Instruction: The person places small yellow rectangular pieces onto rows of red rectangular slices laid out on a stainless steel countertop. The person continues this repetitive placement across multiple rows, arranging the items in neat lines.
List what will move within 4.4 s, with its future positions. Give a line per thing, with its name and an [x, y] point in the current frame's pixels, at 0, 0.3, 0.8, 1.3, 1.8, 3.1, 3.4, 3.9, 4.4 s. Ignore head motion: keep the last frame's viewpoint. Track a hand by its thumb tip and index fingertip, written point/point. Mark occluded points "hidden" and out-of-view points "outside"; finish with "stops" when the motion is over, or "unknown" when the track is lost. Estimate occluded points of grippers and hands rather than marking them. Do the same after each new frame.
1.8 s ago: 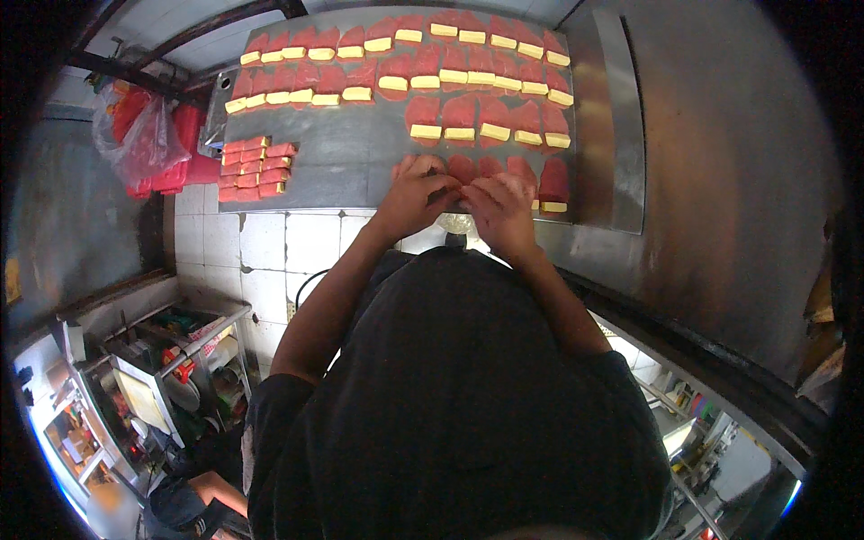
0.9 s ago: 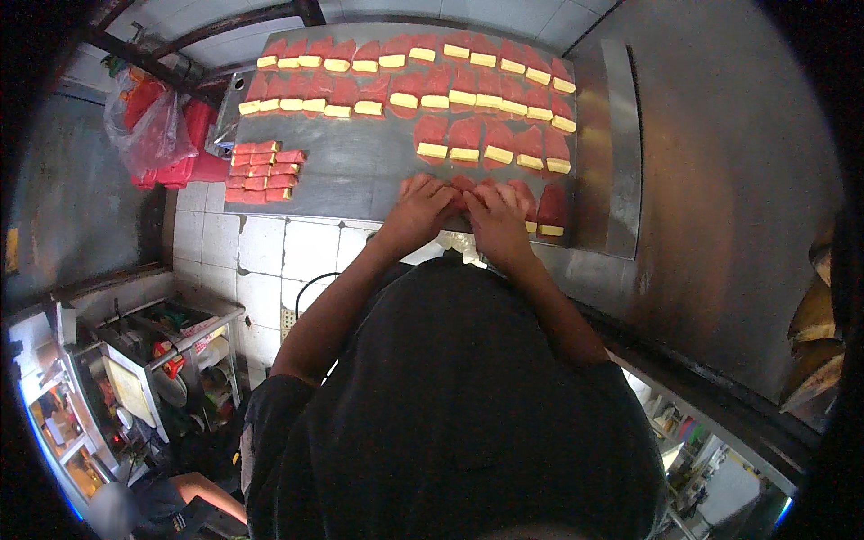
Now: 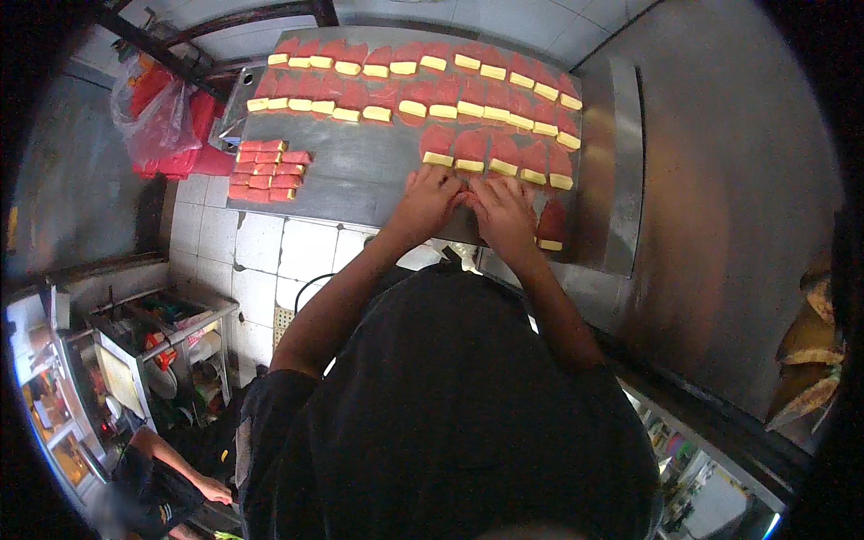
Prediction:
red meat slice with yellow filling: [466, 197] [464, 204] [459, 195] [336, 149] [305, 142] stops
left hand: [462, 201]/[460, 187] [466, 203]/[467, 189] [415, 189]/[411, 168] [317, 205]/[299, 200] [309, 210]/[293, 199] [479, 245]/[492, 229] [484, 235]/[489, 224] [481, 230]/[488, 216] [487, 217]/[493, 202]
right hand: [475, 202]/[471, 191] [469, 205]/[473, 195] [471, 207]/[468, 188] [352, 147]/[346, 136] [307, 148]/[307, 137] [497, 249]/[494, 235] [501, 240]/[504, 231] [500, 237]/[498, 220] [502, 224]/[497, 205]

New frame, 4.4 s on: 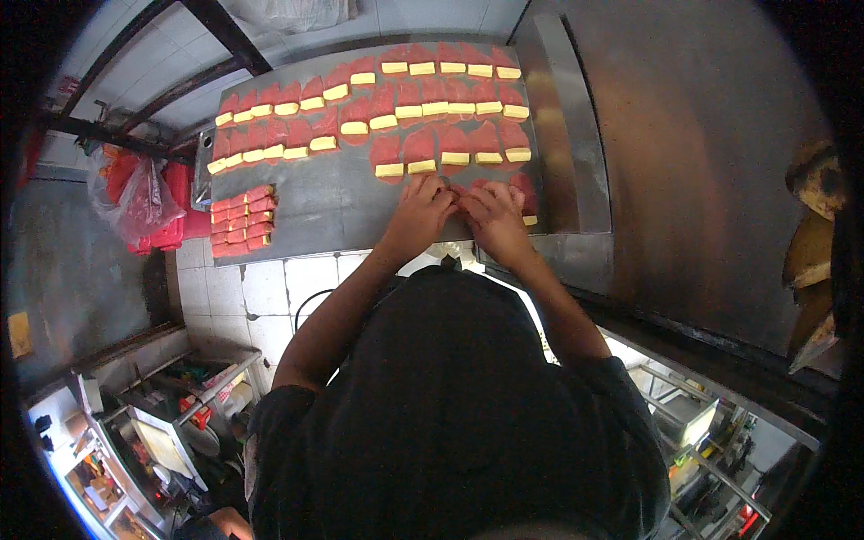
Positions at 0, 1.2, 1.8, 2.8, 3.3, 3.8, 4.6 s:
red meat slice with yellow filling: [458, 197] [261, 251] [281, 236] stops
left hand: [453, 211]/[454, 195] [272, 252]/[263, 250] [477, 234]/[488, 214] [480, 220]/[482, 212] [481, 219]/[483, 203] [477, 199]/[481, 186] [333, 224]/[318, 213]
right hand: [469, 213]/[458, 197] [338, 235]/[327, 226] [493, 245]/[489, 236] [497, 240]/[490, 220] [497, 226]/[495, 211] [492, 211]/[489, 194] [418, 225]/[411, 214]

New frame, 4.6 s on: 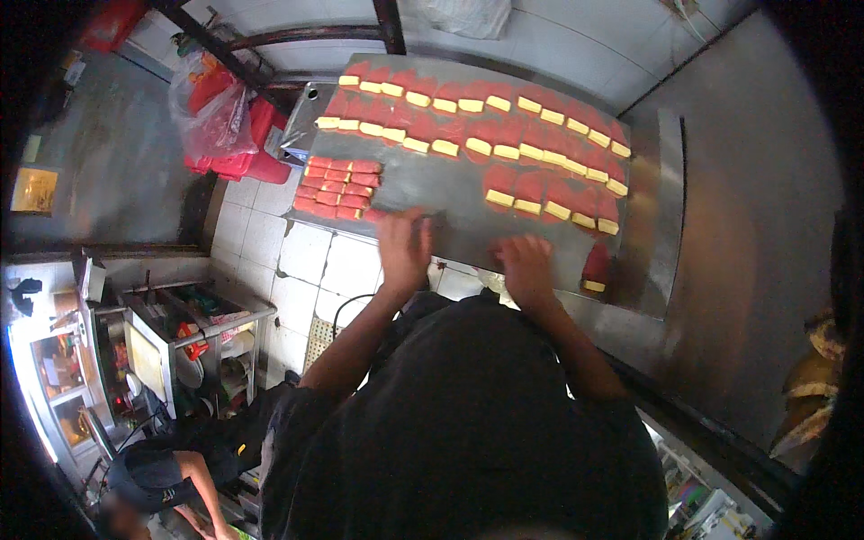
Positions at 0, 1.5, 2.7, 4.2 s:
left hand: [432, 225]/[424, 209] [578, 280]/[592, 275] [582, 281]/[594, 276] [575, 268]/[591, 260]
right hand: [503, 255]/[501, 243] [576, 305]/[577, 287] [589, 300]/[597, 277] [590, 283]/[596, 264]

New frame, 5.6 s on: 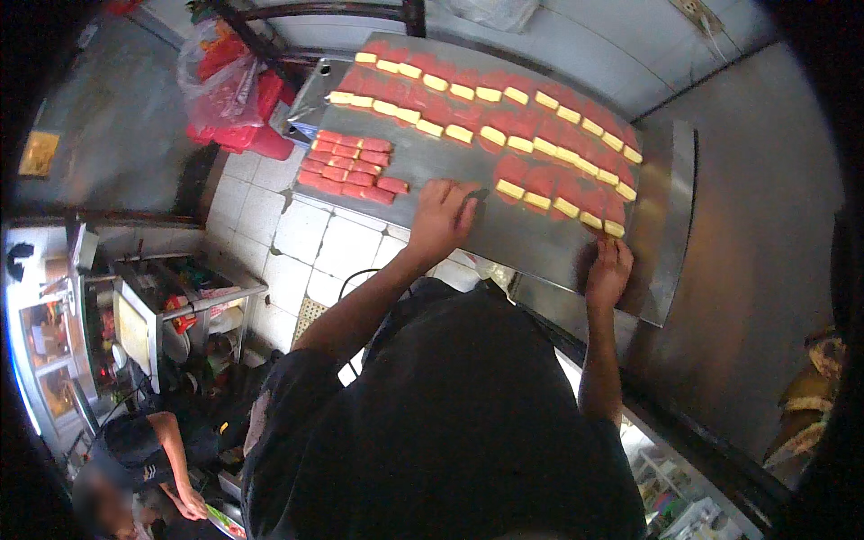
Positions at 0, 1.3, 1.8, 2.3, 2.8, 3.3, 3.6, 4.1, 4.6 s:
red meat slice with yellow filling: [510, 178] [510, 178] [511, 177] [511, 176] [512, 173] [512, 169] [511, 163] [491, 168] [406, 165]
left hand: [472, 204]/[474, 186] [483, 186]/[498, 170] [495, 196]/[507, 182] [506, 192]/[506, 182] [501, 186]/[506, 174] [507, 175]/[514, 159] [506, 165]/[515, 148] [411, 181]/[400, 160] [412, 192]/[385, 159]
right hand: [598, 247]/[612, 236] [506, 199]/[504, 188] [508, 212]/[510, 202] [521, 197]/[521, 180] [516, 198]/[514, 180] [522, 182]/[517, 166] [520, 175]/[519, 162] [500, 180]/[498, 169] [417, 171]/[420, 164]

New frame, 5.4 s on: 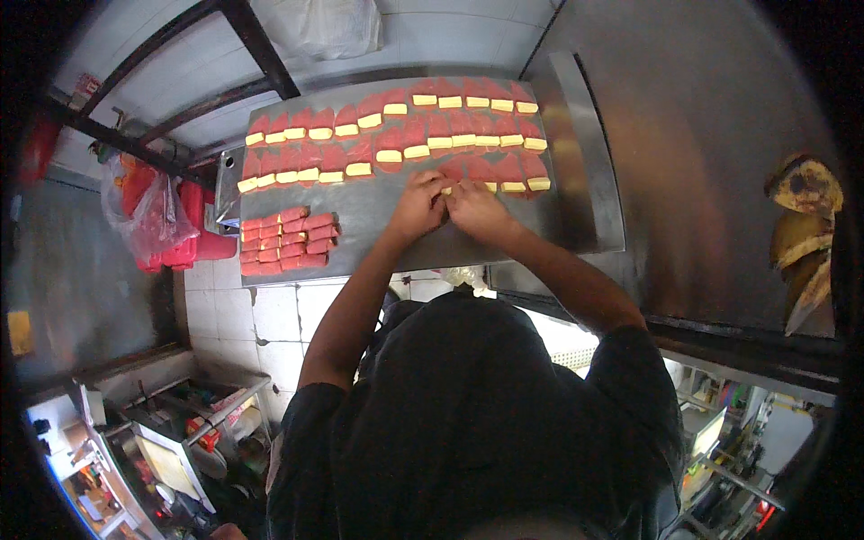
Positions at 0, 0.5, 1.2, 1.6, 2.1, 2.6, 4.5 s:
red meat slice with yellow filling: [455, 177] [452, 182] [452, 177] [452, 177] [447, 163] [398, 195] [316, 208]
left hand: [446, 198]/[452, 182] [457, 199]/[456, 187] [450, 192]/[449, 175] [450, 185]/[447, 166] [448, 174]/[440, 147] [357, 227]/[328, 210] [475, 186]/[474, 183]
right hand: [460, 211]/[458, 202] [467, 188]/[462, 171] [463, 195]/[456, 183] [462, 182]/[455, 172] [462, 174]/[455, 161] [417, 200]/[407, 188] [498, 197]/[492, 180]

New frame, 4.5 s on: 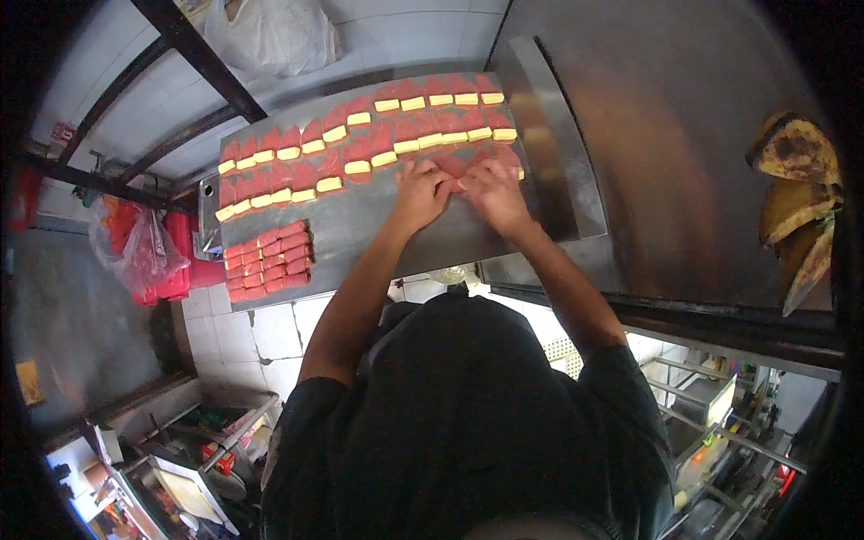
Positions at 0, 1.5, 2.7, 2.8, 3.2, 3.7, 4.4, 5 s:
red meat slice with yellow filling: [454, 173] [446, 164] [311, 275] [309, 275] [310, 273] [319, 270] stops
left hand: [449, 185]/[449, 182] [444, 171]/[443, 152] [308, 284]/[294, 274] [307, 282]/[293, 273] [309, 281]/[298, 270] [437, 210]/[440, 194] [480, 190]/[488, 172] [485, 184]/[485, 171]
right hand: [474, 193]/[466, 177] [456, 172]/[448, 162] [333, 279]/[319, 272] [330, 280]/[319, 274] [328, 279]/[317, 275] [496, 191]/[493, 185] [496, 201]/[496, 190] [501, 192]/[492, 176]

